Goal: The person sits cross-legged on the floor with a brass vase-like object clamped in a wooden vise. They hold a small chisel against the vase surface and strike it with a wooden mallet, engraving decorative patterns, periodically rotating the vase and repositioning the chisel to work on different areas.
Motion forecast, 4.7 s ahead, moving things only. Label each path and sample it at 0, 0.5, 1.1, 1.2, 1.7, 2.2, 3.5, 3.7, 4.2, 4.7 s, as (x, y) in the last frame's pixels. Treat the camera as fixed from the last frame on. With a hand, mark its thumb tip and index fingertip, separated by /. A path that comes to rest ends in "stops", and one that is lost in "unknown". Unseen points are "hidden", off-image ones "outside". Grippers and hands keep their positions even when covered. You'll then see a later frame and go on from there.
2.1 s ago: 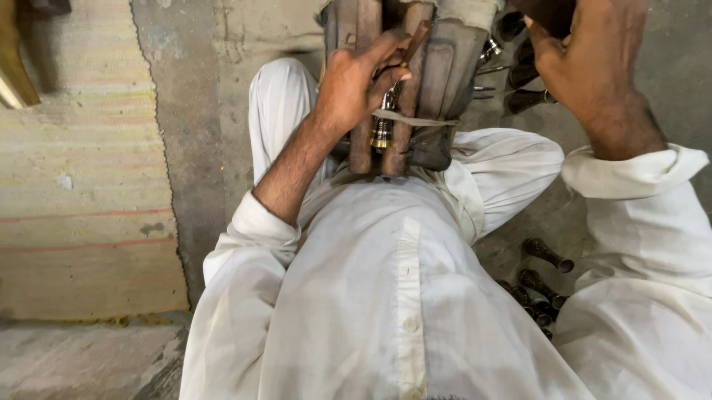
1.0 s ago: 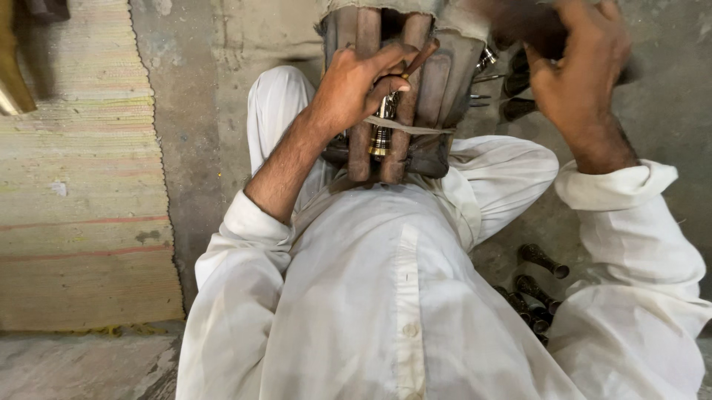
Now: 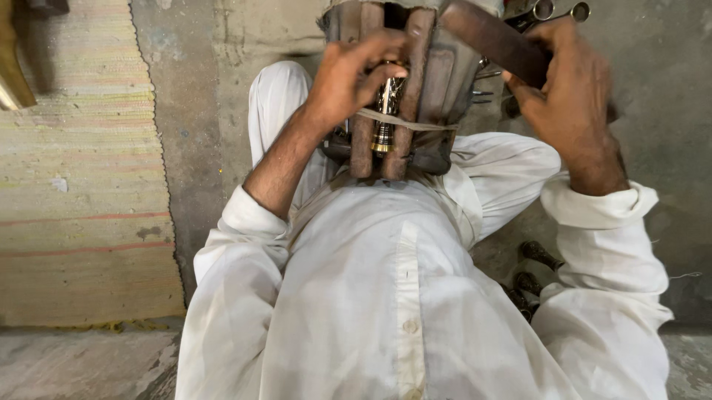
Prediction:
dark wooden mallet stick: (521, 56) (495, 92) (529, 24) (530, 27) (564, 15) (555, 18) (533, 27) (540, 26) (551, 35) (555, 27)
right hand: (509, 70)/(539, 42) (476, 113)/(471, 95) (520, 53)/(531, 10) (535, 51)/(538, 5) (533, 44)/(545, 9) (544, 53)/(544, 30) (539, 48)/(544, 35) (536, 49)/(540, 34) (554, 49)/(560, 25) (565, 51)/(562, 31)

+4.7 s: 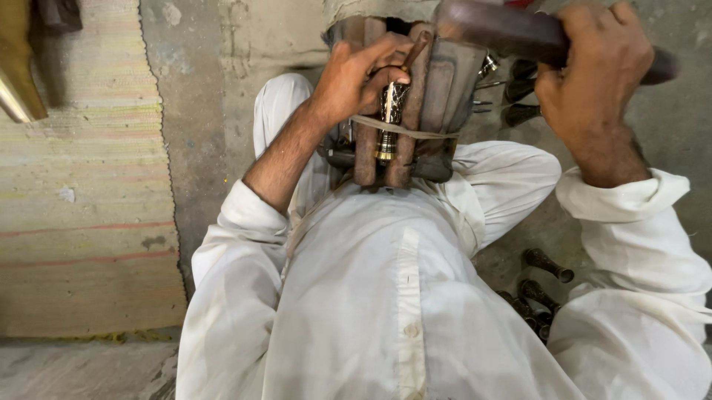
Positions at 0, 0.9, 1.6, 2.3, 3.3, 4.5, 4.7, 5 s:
dark wooden mallet stick: (552, 39) (533, 27) (533, 24) (544, 30) (535, 40) (557, 40) (529, 45) (514, 50)
small chisel: (415, 52) (405, 50) (404, 50) (407, 50) (406, 61) (404, 49) (396, 45) (401, 59)
left hand: (407, 73)/(412, 43) (404, 75)/(396, 45) (403, 73)/(397, 39) (402, 77)/(398, 43) (402, 83)/(402, 50) (401, 75)/(397, 40) (399, 72)/(390, 38) (402, 79)/(393, 47)
right hand: (562, 62)/(559, 42) (538, 49)/(537, 23) (522, 40)/(530, 27) (541, 50)/(543, 20) (530, 47)/(530, 30) (551, 57)/(548, 33) (524, 64)/(533, 41) (514, 62)/(519, 46)

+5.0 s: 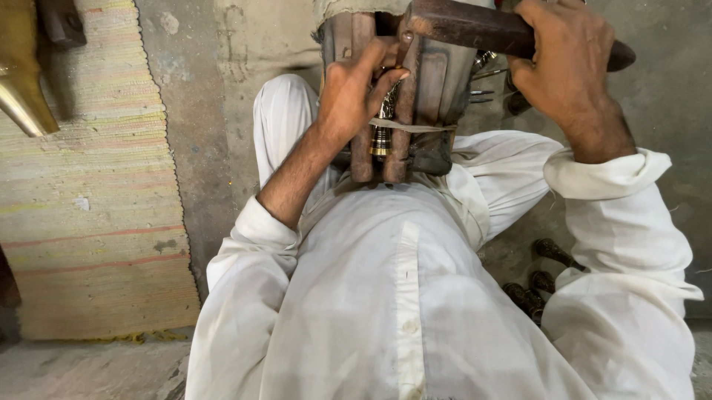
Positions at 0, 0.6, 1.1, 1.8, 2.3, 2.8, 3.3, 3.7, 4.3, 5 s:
dark wooden mallet stick: (517, 36) (531, 21) (533, 17) (528, 15) (550, 18) (515, 33) (522, 24) (524, 22) (531, 26) (527, 37)
right hand: (518, 48)/(522, 31) (535, 43)/(538, 27) (535, 38)/(544, 27) (522, 36)/(542, 25) (533, 35)/(541, 21) (512, 49)/(515, 23) (524, 37)/(521, 21) (526, 41)/(532, 27) (532, 45)/(537, 29) (518, 54)/(522, 23)

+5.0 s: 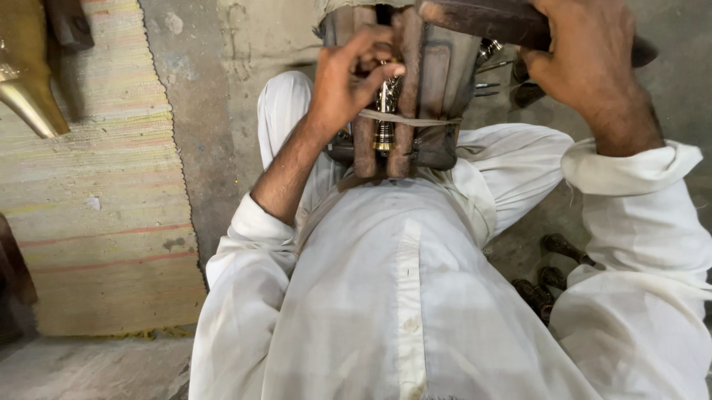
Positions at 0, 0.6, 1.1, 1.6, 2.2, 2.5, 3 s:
dark wooden mallet stick: (534, 28) (528, 23) (525, 5) (530, 22) (546, 27) (496, 49) (483, 51)
small chisel: (397, 40) (403, 50) (406, 49) (409, 47) (401, 38) (382, 37) (378, 47)
right hand: (525, 46)/(529, 14) (529, 37)/(520, 7) (519, 30)/(518, 2) (529, 37)/(523, 7) (530, 45)/(534, 19) (478, 76)/(488, 52) (467, 75)/(484, 50)

